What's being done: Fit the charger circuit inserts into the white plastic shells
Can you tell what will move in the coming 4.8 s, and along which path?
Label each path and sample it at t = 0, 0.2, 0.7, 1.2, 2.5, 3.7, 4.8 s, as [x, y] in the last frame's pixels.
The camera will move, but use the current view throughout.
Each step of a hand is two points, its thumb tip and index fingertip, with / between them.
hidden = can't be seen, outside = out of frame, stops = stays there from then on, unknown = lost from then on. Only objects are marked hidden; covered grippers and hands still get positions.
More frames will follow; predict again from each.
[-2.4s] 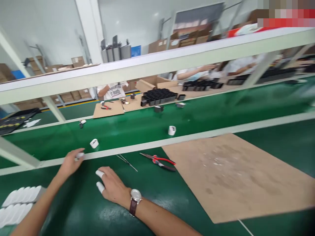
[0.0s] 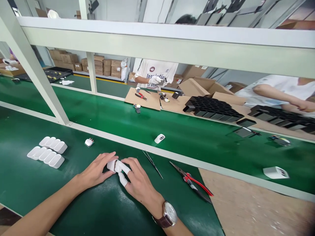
white plastic charger shell: [112, 165] [113, 167] [118, 170] [118, 170] [117, 168] stops
metal tweezers: [153, 165] [153, 165] [153, 165] hidden [126, 166] [126, 165] [147, 162]
left hand: [113, 170]/[116, 153] [113, 171]/[117, 154] [115, 177]/[118, 159] [113, 174]/[118, 175] [115, 172]/[116, 160] [115, 172]/[116, 160] [117, 161]/[122, 165]
right hand: [124, 172]/[118, 168] [123, 173]/[117, 170] [120, 176]/[114, 169] [138, 162]/[136, 154] [134, 172]/[130, 176] [132, 169]/[129, 174] [116, 176]/[119, 154]

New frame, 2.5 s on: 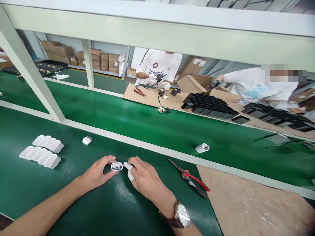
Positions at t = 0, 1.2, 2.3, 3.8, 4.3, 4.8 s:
white plastic charger shell: [117, 167] [117, 167] [118, 166] [119, 123] [136, 132] [136, 132]
metal tweezers: [125, 165] [125, 163] [146, 160] stops
left hand: [115, 171]/[115, 159] [115, 171]/[115, 158] [117, 160]/[121, 164] [118, 126]/[116, 123] [152, 167]/[139, 162] [66, 173]/[63, 165]
right hand: [134, 171]/[130, 175] [132, 168]/[129, 172] [116, 176]/[118, 153] [124, 165]/[125, 162] unknown

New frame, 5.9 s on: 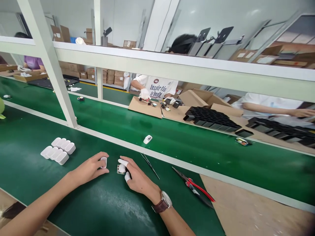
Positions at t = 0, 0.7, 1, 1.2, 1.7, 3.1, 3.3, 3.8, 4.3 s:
white plastic charger shell: [103, 163] [114, 163] [112, 167] [113, 168] [113, 169] [117, 169] [119, 170] stops
charger circuit insert: [121, 168] [125, 166] [129, 161] [125, 166] [119, 169] stops
metal tweezers: [151, 166] [151, 166] [151, 166] [151, 166] [151, 166] hidden [150, 157] [126, 167] [123, 167]
left hand: [108, 169]/[105, 171] [114, 169]/[118, 153] [113, 178]/[117, 157] [115, 176]/[117, 164] [117, 174]/[118, 163] [118, 175]/[120, 163] [117, 173]/[122, 165] [119, 173]/[120, 158] [118, 174]/[120, 158]
right hand: [128, 174]/[118, 163] [128, 170]/[124, 162] [132, 166]/[130, 156] [129, 170]/[126, 160] [124, 175]/[122, 161] [137, 162]/[136, 156] [149, 160]/[146, 158] [135, 170]/[129, 169] [128, 171]/[123, 164]

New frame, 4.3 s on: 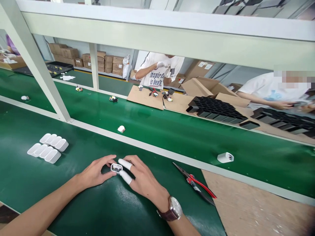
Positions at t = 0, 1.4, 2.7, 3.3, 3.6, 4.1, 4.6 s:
metal tweezers: [120, 164] [131, 158] [127, 174] [126, 175] [125, 175] [126, 176] [134, 164]
left hand: [114, 172]/[116, 156] [137, 138]/[144, 131] [118, 178]/[119, 170] [119, 174]/[117, 170] [118, 174]/[117, 170] [119, 174]/[118, 169] [123, 178]/[121, 167]
right hand: [125, 170]/[120, 162] [132, 161]/[129, 158] [134, 177]/[131, 181] [136, 181]/[132, 184] [135, 186]/[129, 186] [134, 182]/[131, 187] [145, 171]/[140, 171]

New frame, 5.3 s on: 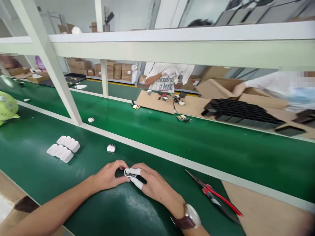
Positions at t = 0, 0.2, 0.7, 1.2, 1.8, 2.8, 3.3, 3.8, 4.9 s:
white plastic charger shell: [129, 173] [132, 173] [133, 163] [145, 155] [192, 147] stops
white plastic charger shell: [74, 146] [74, 146] [74, 146] [74, 146] [74, 146] hidden hidden [128, 168] [123, 169]
charger circuit insert: [91, 120] [91, 120] [91, 120] [91, 120] [116, 125] [122, 160] [144, 176] [157, 176] [126, 170]
left hand: [129, 179]/[128, 168] [127, 179]/[132, 176] [124, 159]/[124, 158] [129, 147]/[126, 144] [117, 125]/[116, 121] [79, 145]/[74, 145] unknown
right hand: [133, 177]/[127, 172] [137, 172]/[131, 168] [160, 171]/[151, 164] [134, 171]/[131, 171] [135, 170]/[132, 172] [127, 160]/[124, 157] [131, 174]/[134, 169] [139, 173]/[141, 162] [135, 177]/[128, 163]

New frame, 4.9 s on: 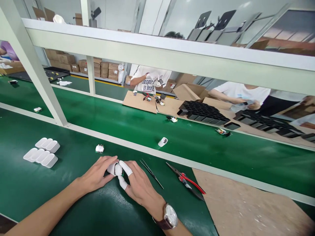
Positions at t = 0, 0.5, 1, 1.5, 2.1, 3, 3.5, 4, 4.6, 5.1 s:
white plastic charger shell: [112, 168] [115, 170] [120, 169] [128, 168] [143, 175] [158, 141] stops
white plastic charger shell: [51, 161] [51, 161] [51, 161] [51, 161] [51, 161] [51, 161] [67, 163] [107, 175] stops
charger circuit insert: [99, 149] [99, 149] [99, 149] [99, 149] [99, 149] [99, 149] [98, 150] [124, 172] stops
charger circuit insert: [37, 109] [37, 109] [37, 109] [37, 109] [37, 109] [37, 109] [37, 109] [37, 109] [94, 126] [94, 151]
left hand: [112, 172]/[117, 157] [114, 176]/[117, 157] [115, 177]/[121, 174] [117, 172]/[119, 173] [120, 164]/[115, 170] [76, 133]/[74, 131] [68, 167]/[65, 169] [108, 163]/[108, 154] [94, 128]/[91, 121] [103, 174]/[110, 158]
right hand: [124, 175]/[118, 161] [121, 177]/[116, 165] [123, 174]/[119, 170] [125, 177]/[119, 161] [117, 177]/[120, 161] [123, 170]/[119, 162] [95, 155]/[98, 151] [129, 176]/[122, 166] [126, 178]/[124, 168] [128, 175]/[124, 163]

